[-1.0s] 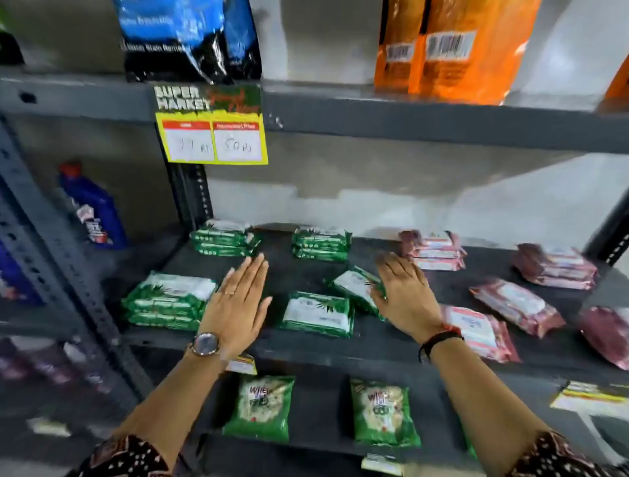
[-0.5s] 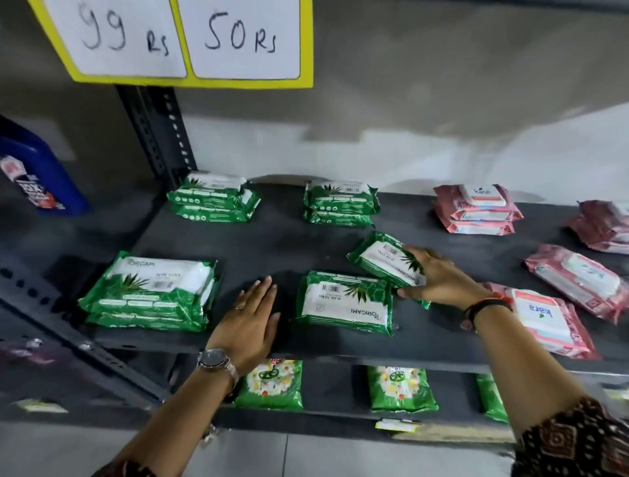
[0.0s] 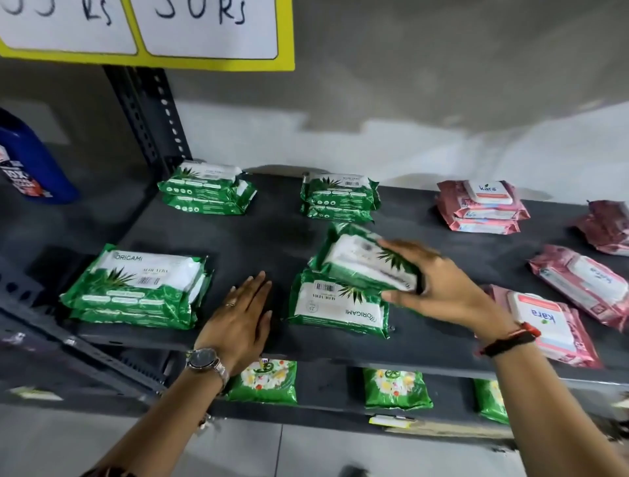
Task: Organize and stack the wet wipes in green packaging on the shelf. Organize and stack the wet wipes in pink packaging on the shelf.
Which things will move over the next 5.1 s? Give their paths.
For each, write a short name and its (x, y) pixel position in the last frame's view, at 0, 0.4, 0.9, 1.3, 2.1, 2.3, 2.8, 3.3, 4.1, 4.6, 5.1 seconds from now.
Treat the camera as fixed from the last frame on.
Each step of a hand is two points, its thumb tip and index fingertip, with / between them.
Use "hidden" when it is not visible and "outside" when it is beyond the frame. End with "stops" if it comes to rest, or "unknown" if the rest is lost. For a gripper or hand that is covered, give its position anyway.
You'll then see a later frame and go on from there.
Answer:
green wet wipes pack: (367, 263) (348, 290) (340, 291) (348, 287) (338, 281) (345, 282) (344, 288) (341, 291) stops
green wet wipes pack: (340, 305) (340, 305) (342, 322) (357, 327) (347, 316) (347, 319) (341, 325) (338, 328) stops
pink Kara wet wipes pack: (587, 284) (587, 284) (587, 284) (587, 284) (587, 284) (587, 284) (587, 284) (587, 284) (587, 284) (577, 279) (536, 306)
left hand: (271, 309)/(265, 285) (272, 303)/(265, 277) (336, 280)/(305, 272) (346, 284)/(336, 282) (321, 272)/(311, 269) (328, 274)/(329, 269) (324, 281)/(327, 274) (327, 288)/(325, 278) (465, 292)/(461, 246) (454, 315)/(439, 282) (464, 317)/(437, 290)
right hand: (379, 293)/(375, 237) (357, 317)/(349, 254) (362, 276)/(363, 292) (356, 248)/(356, 228) (367, 266)/(370, 284) (371, 274)/(386, 300) (370, 283)/(376, 309) (369, 286)/(368, 301) (539, 258)/(539, 247) (569, 285)/(585, 248) (544, 332)/(523, 269)

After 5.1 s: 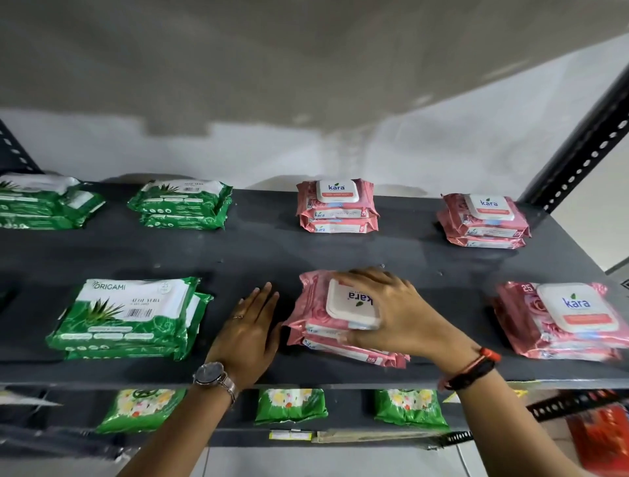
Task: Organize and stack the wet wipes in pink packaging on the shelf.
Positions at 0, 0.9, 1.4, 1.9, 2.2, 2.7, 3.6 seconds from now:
pink Kara wet wipes pack: (346, 348) (369, 357) (342, 352) (350, 354) (360, 337) (343, 337) (342, 346)
left hand: (280, 324)/(276, 296) (318, 285)/(301, 287) (334, 260)/(339, 268) (335, 289)/(334, 297) (304, 272)/(291, 277) (308, 274)/(317, 276) (306, 295)/(318, 286)
right hand: (337, 335)/(329, 269) (378, 261)/(360, 269) (377, 268)/(390, 263) (382, 260)/(371, 278) (402, 259)/(397, 263) (381, 282)/(379, 271) (379, 290)/(375, 275)

